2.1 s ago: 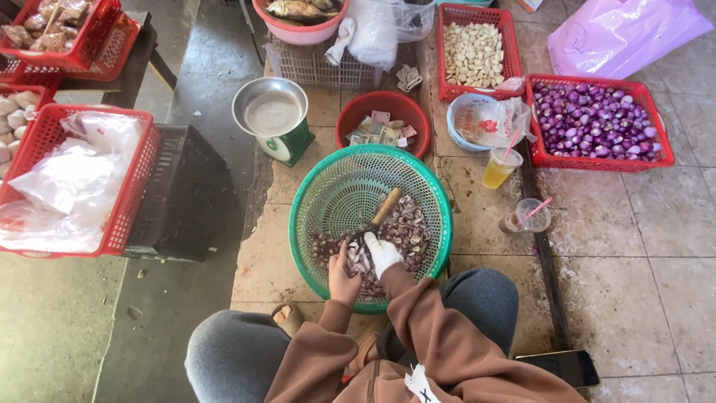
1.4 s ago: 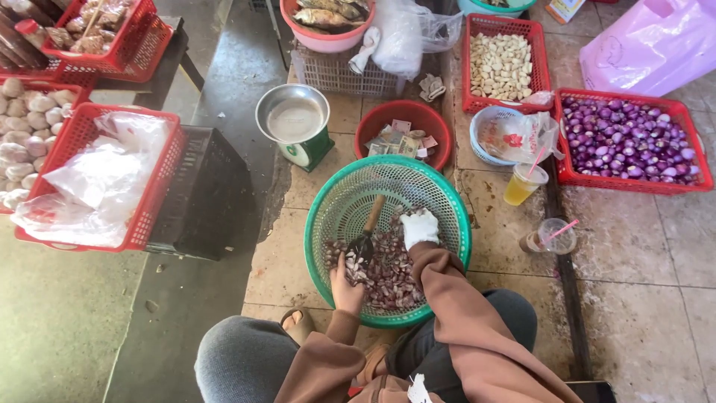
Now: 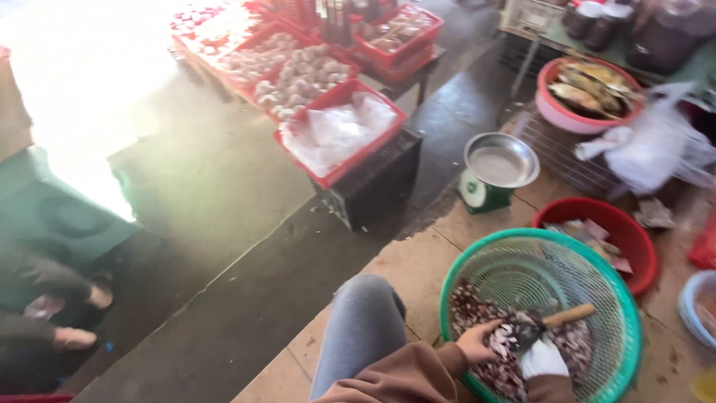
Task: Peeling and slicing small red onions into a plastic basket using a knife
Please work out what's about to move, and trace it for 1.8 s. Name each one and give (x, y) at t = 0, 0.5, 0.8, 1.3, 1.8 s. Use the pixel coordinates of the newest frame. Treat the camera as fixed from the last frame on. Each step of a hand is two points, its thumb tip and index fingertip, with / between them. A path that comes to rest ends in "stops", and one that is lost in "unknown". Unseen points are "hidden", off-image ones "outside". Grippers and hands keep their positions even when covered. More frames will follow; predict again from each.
knife with wooden handle and black blade: (544, 324) (537, 326) (543, 333) (538, 335) (539, 341)
left hand: (495, 356)/(502, 320) (495, 360)/(500, 324) (503, 321)/(498, 332) (493, 355)/(503, 323) (488, 360)/(504, 329)

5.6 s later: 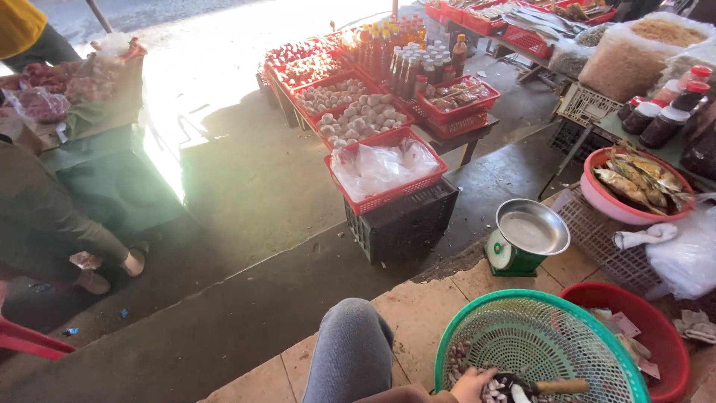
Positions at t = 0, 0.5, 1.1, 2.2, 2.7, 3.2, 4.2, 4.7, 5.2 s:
knife with wooden handle and black blade: (535, 388) (526, 383) (532, 391) (526, 395) (484, 359) (489, 343) (495, 345) (512, 375) (523, 381)
left hand: (494, 387)/(496, 372) outside/(490, 373) outside/(497, 377) outside/(494, 378) (445, 389)/(453, 352) (453, 383)/(455, 339) (462, 394)/(461, 346) (458, 402)/(476, 361) (461, 401)/(484, 362)

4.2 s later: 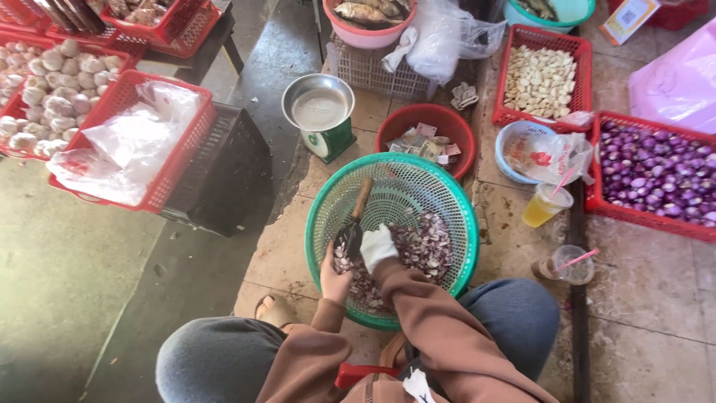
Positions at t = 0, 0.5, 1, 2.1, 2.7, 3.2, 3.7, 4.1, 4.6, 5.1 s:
knife with wooden handle and black blade: (356, 217) (380, 227) (387, 227) (378, 224) (380, 227) (394, 228) (408, 237) stops
left hand: (356, 272)/(334, 239) (360, 279)/(352, 240) (359, 278)/(355, 237) (357, 278)/(348, 239) (364, 277)/(353, 241) (374, 278)/(367, 244) (383, 288)/(380, 249) (378, 280)/(379, 244) stops
right hand: (371, 246)/(366, 242) (379, 234)/(367, 239) (365, 233)/(370, 250) (390, 240)/(400, 250) (407, 239)/(412, 222) (406, 237)/(406, 228) (406, 249)/(395, 243) (405, 243)/(394, 245) (403, 241)/(394, 258) (404, 242)/(400, 260)

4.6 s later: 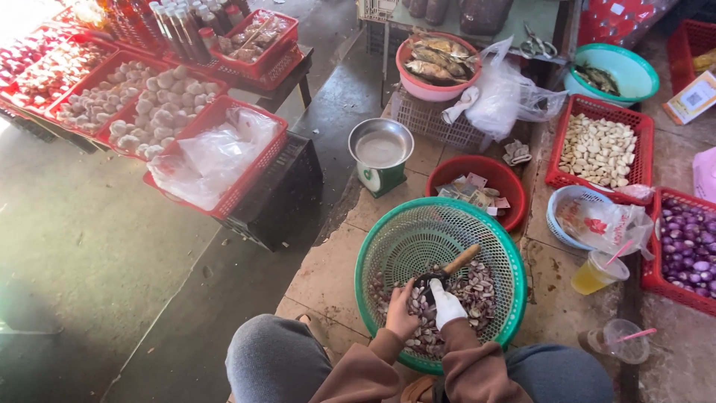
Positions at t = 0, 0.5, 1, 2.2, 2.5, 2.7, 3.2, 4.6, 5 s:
knife with wooden handle and black blade: (445, 272) (448, 274) (424, 256) (451, 270) (453, 273) (450, 270) (445, 270) (409, 250) (429, 259)
left hand: (414, 314)/(415, 279) (414, 314)/(418, 279) (400, 300)/(396, 267) (415, 312)/(419, 276) (418, 312)/(421, 277) (416, 311)/(419, 277) (406, 312)/(410, 273) (391, 299)/(381, 263) (402, 304)/(399, 265)
right hand: (439, 283)/(427, 299) (439, 284)/(432, 302) (423, 300)/(426, 278) (445, 275)/(434, 289) (444, 277)/(436, 275) (441, 277)/(432, 295) (433, 285)/(433, 303) (409, 285)/(410, 281) (419, 274)/(421, 270)

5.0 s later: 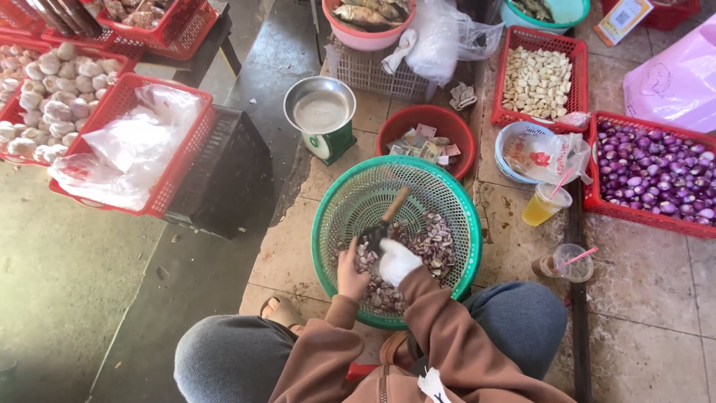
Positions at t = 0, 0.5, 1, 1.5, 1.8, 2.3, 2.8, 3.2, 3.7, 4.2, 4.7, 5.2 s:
knife with wooden handle and black blade: (384, 223) (389, 225) (384, 225) (363, 216) (391, 224) (395, 225) (398, 225) (402, 228) (369, 210) (355, 207) (362, 211) (389, 221)
left hand: (363, 273)/(355, 235) (366, 275)/(359, 235) (360, 274)/(354, 236) (350, 272)/(335, 233) (373, 277)/(364, 238) (367, 275)/(360, 234) (369, 275)/(364, 234) (371, 277)/(367, 235) (352, 261)/(342, 228) (343, 258)/(322, 228) (350, 265)/(333, 230) (369, 275)/(360, 236)
right hand: (374, 241)/(376, 237) (367, 235)/(376, 253) (381, 260)/(387, 271) (396, 235)/(400, 224) (390, 233)/(390, 226) (372, 238)/(380, 250) (386, 231)/(381, 241) (376, 234)/(382, 251) (379, 259)/(383, 245) (367, 251)/(364, 250) (383, 239)/(385, 235) (383, 236)/(373, 233)

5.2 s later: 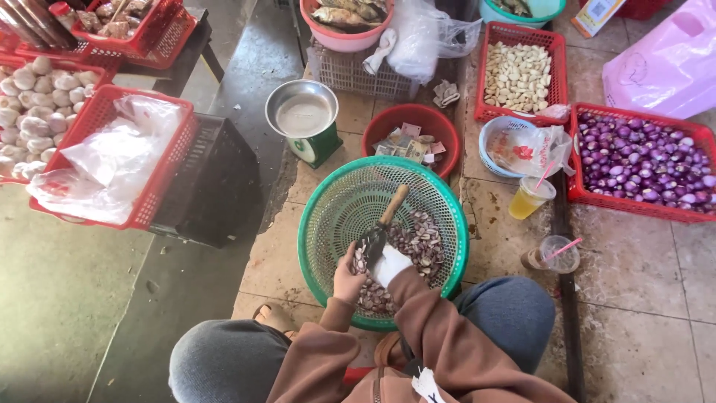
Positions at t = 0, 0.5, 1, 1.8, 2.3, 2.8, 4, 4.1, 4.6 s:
knife with wooden handle and black blade: (381, 224) (390, 227) (392, 228) (344, 215) (370, 221) (380, 222) (377, 222) (377, 223) (347, 214)
left hand: (364, 279)/(354, 240) (364, 279)/(358, 239) (365, 281)/(359, 240) (337, 272)/(317, 234) (360, 275)/(348, 241) (358, 277)/(349, 237) (358, 277)/(347, 236) (358, 277)/(347, 237) (339, 266)/(321, 234)
right hand: (377, 239)/(368, 237) (379, 234)/(379, 241) (374, 235)/(378, 246) (362, 257)/(357, 245) (367, 244)/(364, 234) (360, 234)/(362, 257) (362, 237)/(364, 242) (362, 230)/(365, 247) (365, 259)/(365, 249)

